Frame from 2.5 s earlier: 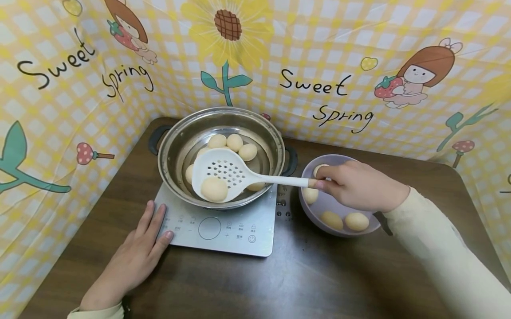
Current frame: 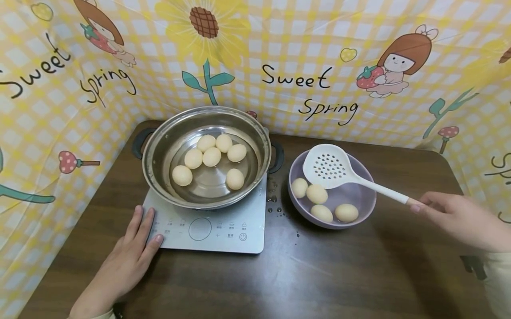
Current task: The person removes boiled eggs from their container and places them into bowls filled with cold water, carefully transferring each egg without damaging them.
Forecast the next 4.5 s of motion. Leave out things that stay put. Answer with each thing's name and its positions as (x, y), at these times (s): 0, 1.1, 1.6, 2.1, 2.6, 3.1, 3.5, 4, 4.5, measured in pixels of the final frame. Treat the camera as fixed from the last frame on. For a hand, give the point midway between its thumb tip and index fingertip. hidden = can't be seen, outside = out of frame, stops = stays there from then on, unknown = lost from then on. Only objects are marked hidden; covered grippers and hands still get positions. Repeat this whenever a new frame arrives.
white slotted spoon: (353, 177) (307, 148) (259, 156) (258, 167) (249, 173) (236, 174) (234, 173) (234, 169) (256, 165)
boiled egg: (317, 193) (330, 191) stops
boiled egg: (235, 179) (235, 179) (235, 179) (218, 193) (207, 194) (189, 192) (190, 188) (206, 172) (239, 160)
right hand: (402, 207) (362, 183) (312, 170) (313, 176) (306, 180) (290, 180) (289, 183) (290, 181) (315, 181)

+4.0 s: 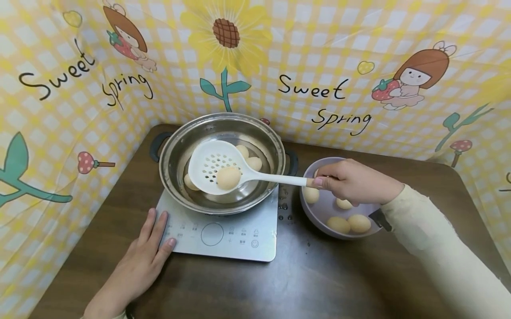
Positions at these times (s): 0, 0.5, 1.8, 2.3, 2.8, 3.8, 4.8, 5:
white slotted spoon: (251, 175) (272, 171) (360, 183) (370, 172) (373, 157) (287, 148) (271, 176) (266, 178)
boiled egg: (228, 177) (260, 167) (353, 183) (356, 201) stops
boiled egg: (253, 164) (253, 164) (253, 164) (253, 164) (253, 164) (253, 164) (237, 200) (232, 199)
right hand: (306, 189) (332, 190) (412, 216) (421, 208) (425, 200) (342, 162) (325, 181) (319, 182)

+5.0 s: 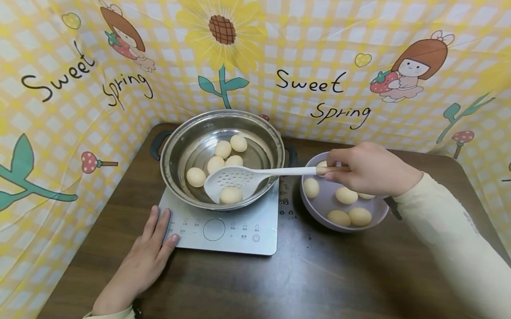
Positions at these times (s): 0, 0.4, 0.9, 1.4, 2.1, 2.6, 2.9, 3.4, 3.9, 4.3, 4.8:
white slotted spoon: (264, 174) (258, 176) (257, 176) (271, 169) (339, 173) (361, 185) (361, 189) (363, 186) (374, 167) (349, 154) (272, 142)
boiled egg: (231, 195) (218, 193) (228, 177) (252, 169) (328, 168) (350, 181) (345, 184) (329, 196) stops
right hand: (317, 176) (309, 179) (309, 182) (333, 183) (404, 200) (418, 217) (414, 220) (417, 217) (428, 207) (396, 195) (324, 168)

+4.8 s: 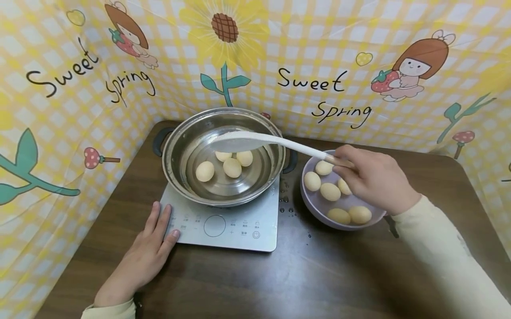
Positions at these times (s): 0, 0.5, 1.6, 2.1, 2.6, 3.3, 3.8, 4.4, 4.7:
white slotted spoon: (273, 140) (264, 149) (261, 173) (256, 173) (255, 176) (294, 168) (336, 176) (359, 191) (362, 186)
boiled egg: (232, 167) (232, 167) (231, 189) (223, 186) (221, 177) (268, 161) (326, 165) (336, 183) (321, 197)
right hand: (324, 165) (310, 166) (317, 187) (308, 183) (309, 186) (355, 185) (400, 201) (418, 219) (418, 215)

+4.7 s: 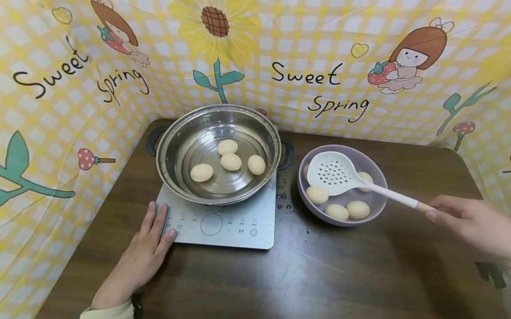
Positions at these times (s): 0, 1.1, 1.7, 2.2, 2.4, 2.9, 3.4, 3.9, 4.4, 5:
white slotted spoon: (359, 182) (314, 142) (233, 150) (240, 167) (243, 172) (245, 176) (245, 176) (255, 174) (296, 169) (345, 174)
boiled egg: (201, 173) (201, 173) (201, 173) (204, 189) (210, 192) (217, 190) (217, 186) (230, 177) (273, 169) (321, 170)
right hand: (416, 210) (373, 179) (287, 173) (289, 184) (293, 188) (299, 189) (297, 182) (314, 182) (358, 185) (410, 199)

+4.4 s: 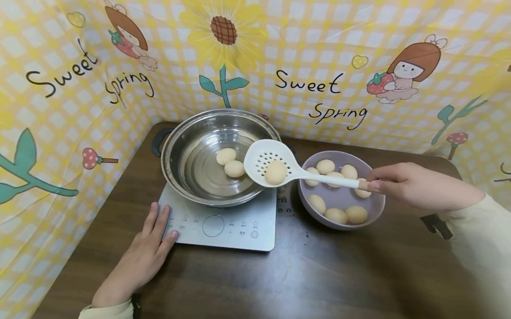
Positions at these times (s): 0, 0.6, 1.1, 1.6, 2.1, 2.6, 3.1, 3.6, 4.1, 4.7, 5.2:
white slotted spoon: (299, 172) (345, 178) (356, 183) (359, 167) (343, 151) (268, 151) (257, 161) (263, 172) (262, 174) (253, 177) (256, 170)
boiled egg: (275, 172) (322, 173) (326, 182) (311, 188) stops
boiled egg: (234, 168) (234, 168) (234, 168) (234, 168) (234, 168) (234, 168) (230, 178) (232, 191) (230, 192) (223, 190) (223, 168)
right hand: (358, 188) (407, 203) (410, 212) (412, 202) (396, 191) (324, 175) (309, 179) (316, 185) (314, 183) (303, 179) (310, 178)

